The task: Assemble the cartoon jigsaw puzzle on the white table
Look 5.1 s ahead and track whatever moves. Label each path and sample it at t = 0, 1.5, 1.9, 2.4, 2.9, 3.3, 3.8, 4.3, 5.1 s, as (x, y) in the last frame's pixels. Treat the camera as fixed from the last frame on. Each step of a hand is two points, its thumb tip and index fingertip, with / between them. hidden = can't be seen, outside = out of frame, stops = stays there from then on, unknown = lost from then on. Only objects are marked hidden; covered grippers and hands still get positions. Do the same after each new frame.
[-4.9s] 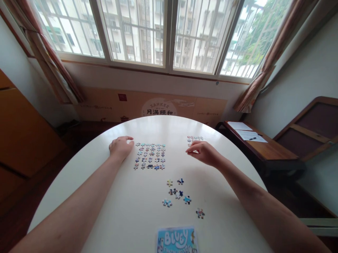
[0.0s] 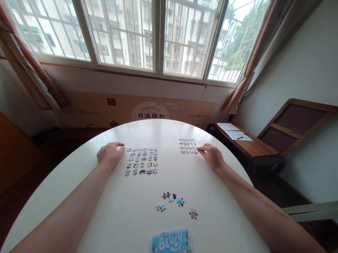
dark patterned puzzle piece: (166, 195) (201, 154) stops
light blue and white puzzle piece: (161, 207) (161, 207) (161, 207) (161, 207) (163, 195) (189, 162) (186, 158) stops
white and navy puzzle piece: (173, 197) (173, 197) (173, 197) (173, 197) (173, 197) (173, 197) (173, 197) (173, 197) (179, 190)
right hand: (199, 150)/(196, 150) (204, 155)/(202, 157) (202, 153)/(201, 155) (200, 154)/(198, 154) (170, 205)/(164, 203) (191, 162)/(187, 162) (188, 158)/(185, 158) (187, 157)/(184, 157) (182, 189)/(181, 192)

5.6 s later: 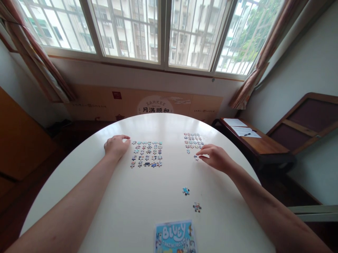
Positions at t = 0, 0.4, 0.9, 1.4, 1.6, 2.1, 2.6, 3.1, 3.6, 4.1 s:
white and navy puzzle piece: (196, 157) (194, 153) stops
bright blue puzzle piece: (186, 191) (186, 191) (186, 191) (186, 191) (187, 192) (204, 160) (199, 152) stops
orange multicolored puzzle piece: (197, 207) (197, 207) (197, 207) (197, 207) (197, 207) (197, 207) (197, 207) (197, 207) (197, 207) (201, 187)
right hand: (200, 157)/(196, 157) (197, 155)/(195, 157) (196, 152)/(194, 155) (191, 172)/(188, 172) (189, 198)/(184, 196) (206, 162)/(202, 162) (202, 153)/(198, 154) (200, 152)/(196, 153) (204, 201)/(194, 199) (203, 189)/(200, 193)

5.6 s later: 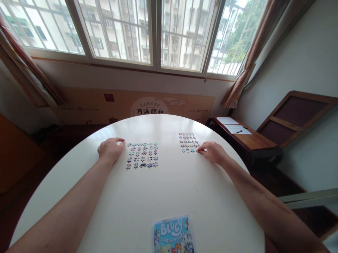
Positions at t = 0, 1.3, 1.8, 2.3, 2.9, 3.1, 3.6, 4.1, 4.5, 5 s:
turquoise puzzle piece: (156, 144) (156, 144) (156, 144) (156, 144) (156, 144) (156, 144) (156, 144) (156, 145) (165, 148) (172, 164)
left hand: (123, 144)/(123, 142) (119, 135)/(124, 145) (108, 141)/(116, 147) (108, 143)/(103, 148) (108, 146)/(101, 150) (110, 144)/(106, 145) (109, 148)/(108, 145) stops
right hand: (201, 151)/(197, 152) (178, 170)/(191, 173) (179, 160)/(185, 172) (186, 164)/(180, 161) (186, 174)/(186, 175) (185, 174)/(185, 174) (180, 169)/(170, 170) (165, 147)/(155, 145) (168, 149)/(166, 150) (172, 164)/(175, 162)

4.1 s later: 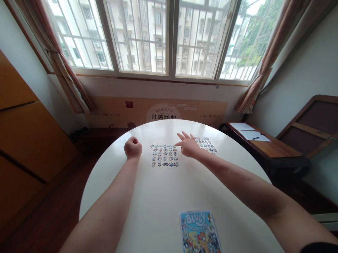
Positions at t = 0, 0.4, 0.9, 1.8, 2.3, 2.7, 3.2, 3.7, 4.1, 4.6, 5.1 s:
turquoise puzzle piece: (175, 146) (183, 149) (191, 163) (192, 162) stops
pale blue edge puzzle piece: (166, 146) (166, 146) (166, 146) (166, 146) (166, 146) (166, 146) (166, 146) (166, 146) (165, 146) (168, 140) (184, 153)
left hand: (138, 147)/(137, 145) (138, 147)/(137, 144) (135, 146)/(135, 143) (136, 147)/(135, 143) (137, 148)/(138, 144) (137, 148)/(138, 145) (134, 146)/(137, 144) (161, 145)/(163, 143) (166, 144)/(164, 147) (170, 136)/(167, 143) (185, 151)/(184, 153)
right hand: (182, 148)/(174, 146) (185, 150)/(184, 151) (190, 164)/(193, 163) (193, 162)/(191, 162) (195, 164)/(193, 164) (196, 162)/(193, 162) (200, 156)/(194, 155) (198, 159)/(192, 158) (197, 159)/(191, 159) (198, 157)/(191, 156) (200, 156)/(193, 156)

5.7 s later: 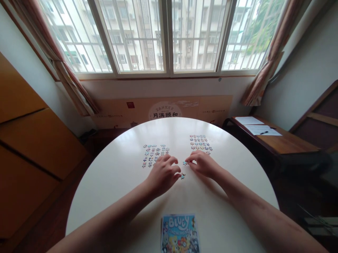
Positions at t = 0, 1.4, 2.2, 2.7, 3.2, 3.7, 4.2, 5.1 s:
pale blue edge puzzle piece: (183, 176) (185, 171) (185, 170) (186, 171) (184, 172) (186, 167) stops
left hand: (181, 174)/(180, 174) (183, 171)/(186, 171) (184, 171)/(186, 172) (184, 172)/(185, 171) (181, 174)/(181, 178) (181, 179)/(180, 184) (182, 182)/(179, 186) (185, 187)/(177, 192)
right hand: (189, 163)/(184, 165) (189, 168)/(185, 170) (188, 168)/(186, 169) (194, 163)/(191, 162) (190, 171)/(186, 171) (190, 166)/(188, 168) (190, 166)/(188, 168) (189, 157)/(197, 165)

